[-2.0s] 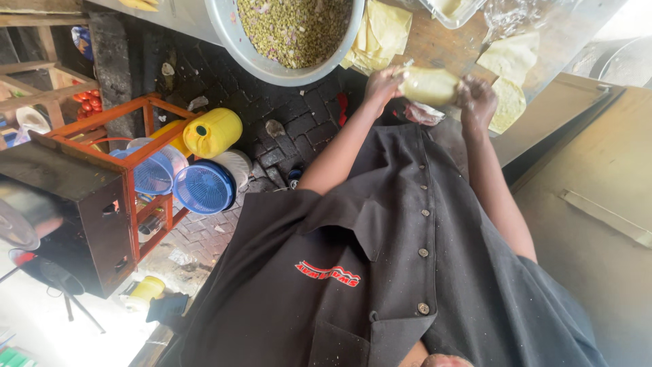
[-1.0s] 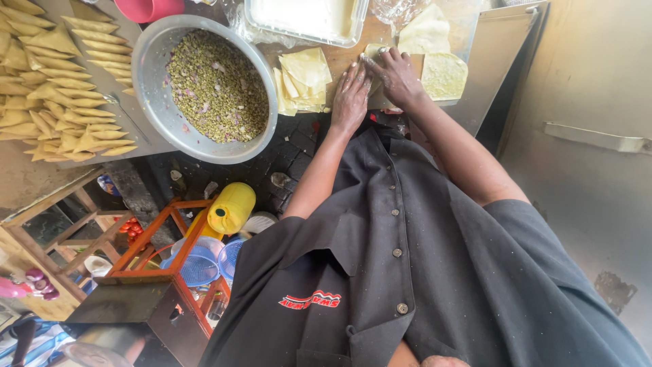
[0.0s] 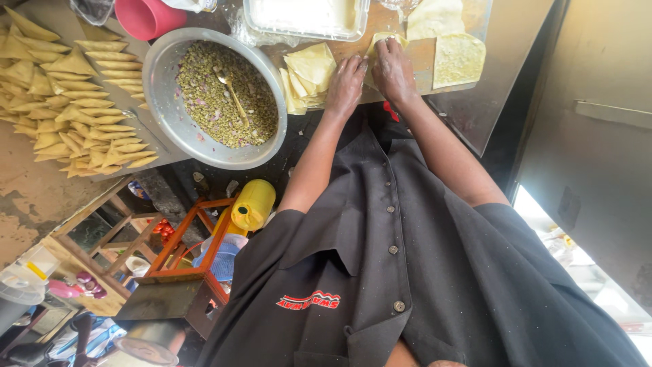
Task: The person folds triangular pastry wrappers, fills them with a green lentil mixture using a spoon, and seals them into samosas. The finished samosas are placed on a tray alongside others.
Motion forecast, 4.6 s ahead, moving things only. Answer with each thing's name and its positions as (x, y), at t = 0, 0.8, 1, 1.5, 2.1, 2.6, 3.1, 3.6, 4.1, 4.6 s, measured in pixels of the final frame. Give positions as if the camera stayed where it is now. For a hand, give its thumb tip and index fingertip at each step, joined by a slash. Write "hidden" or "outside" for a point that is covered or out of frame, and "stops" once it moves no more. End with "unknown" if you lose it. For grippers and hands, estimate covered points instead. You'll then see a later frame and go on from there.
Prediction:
pastry wrapper (samosa): (379, 51) (376, 53) (375, 56) (369, 60) (367, 59) (371, 58) (376, 56) (370, 53) (371, 51) (375, 56)
left hand: (358, 75)/(365, 57) (360, 76)/(364, 59) (361, 76)/(363, 59) (369, 74)/(356, 53) (352, 67)/(343, 46) (362, 77)/(371, 63) (369, 87)/(372, 68) (368, 81)/(366, 72) (365, 76)/(366, 74) (360, 82)/(359, 79)
right hand: (379, 64)/(380, 49) (370, 53)/(386, 43) (380, 52)/(384, 47) (377, 43)/(378, 35) (382, 59)/(368, 42) (390, 51)/(368, 35) (392, 60)/(366, 36) outside outside/(341, 7) (384, 73)/(366, 43)

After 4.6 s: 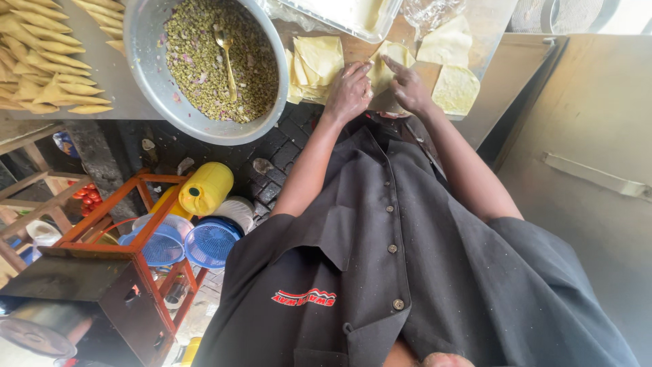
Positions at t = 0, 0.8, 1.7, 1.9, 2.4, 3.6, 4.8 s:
pastry wrapper (samosa): (387, 65) (387, 72) (389, 71) (386, 71) (380, 77) (353, 92) (98, 129)
left hand: (367, 86)/(367, 83) (361, 80)/(372, 69) (376, 56)/(377, 47) (382, 45)/(375, 48) (386, 44)/(376, 47) (335, 81)/(342, 62) (148, 145)/(136, 126)
right hand: (392, 83)/(383, 51) (390, 114)/(376, 96) (404, 73)/(411, 68) (394, 76)/(404, 65) (390, 66)/(388, 66) (361, 91)/(364, 68) (107, 169)/(87, 158)

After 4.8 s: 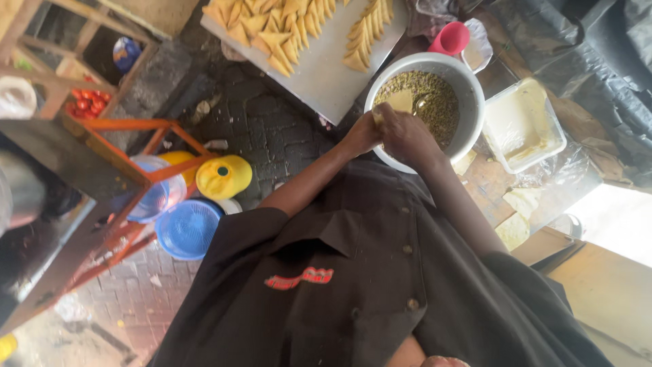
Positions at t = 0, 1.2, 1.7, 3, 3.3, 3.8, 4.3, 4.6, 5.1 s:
pastry wrapper (samosa): (395, 104) (364, 108) (341, 106) (434, 100) (431, 113) (504, 92) (422, 110) (410, 125) (458, 103)
gold metal spoon: (420, 104) (425, 107) (426, 96) (458, 107) (472, 110) (517, 106) (461, 112) (452, 114) (487, 125)
left hand: (396, 135)/(396, 118) (385, 124)/(373, 110) (362, 120)/(349, 103) (457, 114)/(448, 100) (447, 124)/(433, 108) (518, 113)/(513, 90) (437, 126)/(433, 112) (416, 138)/(408, 122) (472, 123)/(467, 104)
right hand: (389, 131)/(383, 114) (416, 117)/(419, 118) (435, 111)/(431, 100) (476, 119)/(466, 109) (488, 122)/(480, 114) (544, 129)/(538, 114) (477, 125)/(470, 114) (467, 130)/(458, 124) (506, 130)/(500, 129)

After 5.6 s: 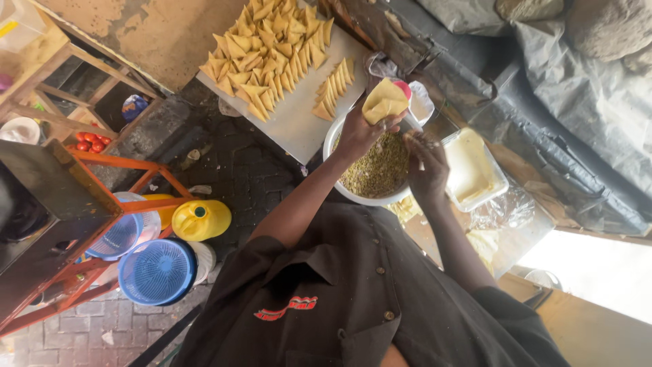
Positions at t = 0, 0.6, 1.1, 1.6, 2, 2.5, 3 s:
pastry wrapper (samosa): (384, 102) (393, 90) (373, 103) (387, 125) (386, 122) (382, 119) (370, 117)
left hand: (395, 116)/(395, 97) (392, 120)/(392, 87) (383, 121)/(382, 99) (393, 124)/(399, 119) (386, 118)/(394, 114) (385, 127)/(390, 113) (380, 132)/(378, 111)
right hand: (407, 150)/(403, 140) (374, 115)/(375, 106) (372, 107)/(372, 96) (390, 94)/(388, 74) (398, 134)/(404, 128) (399, 128)/(402, 125) (406, 117)/(410, 103)

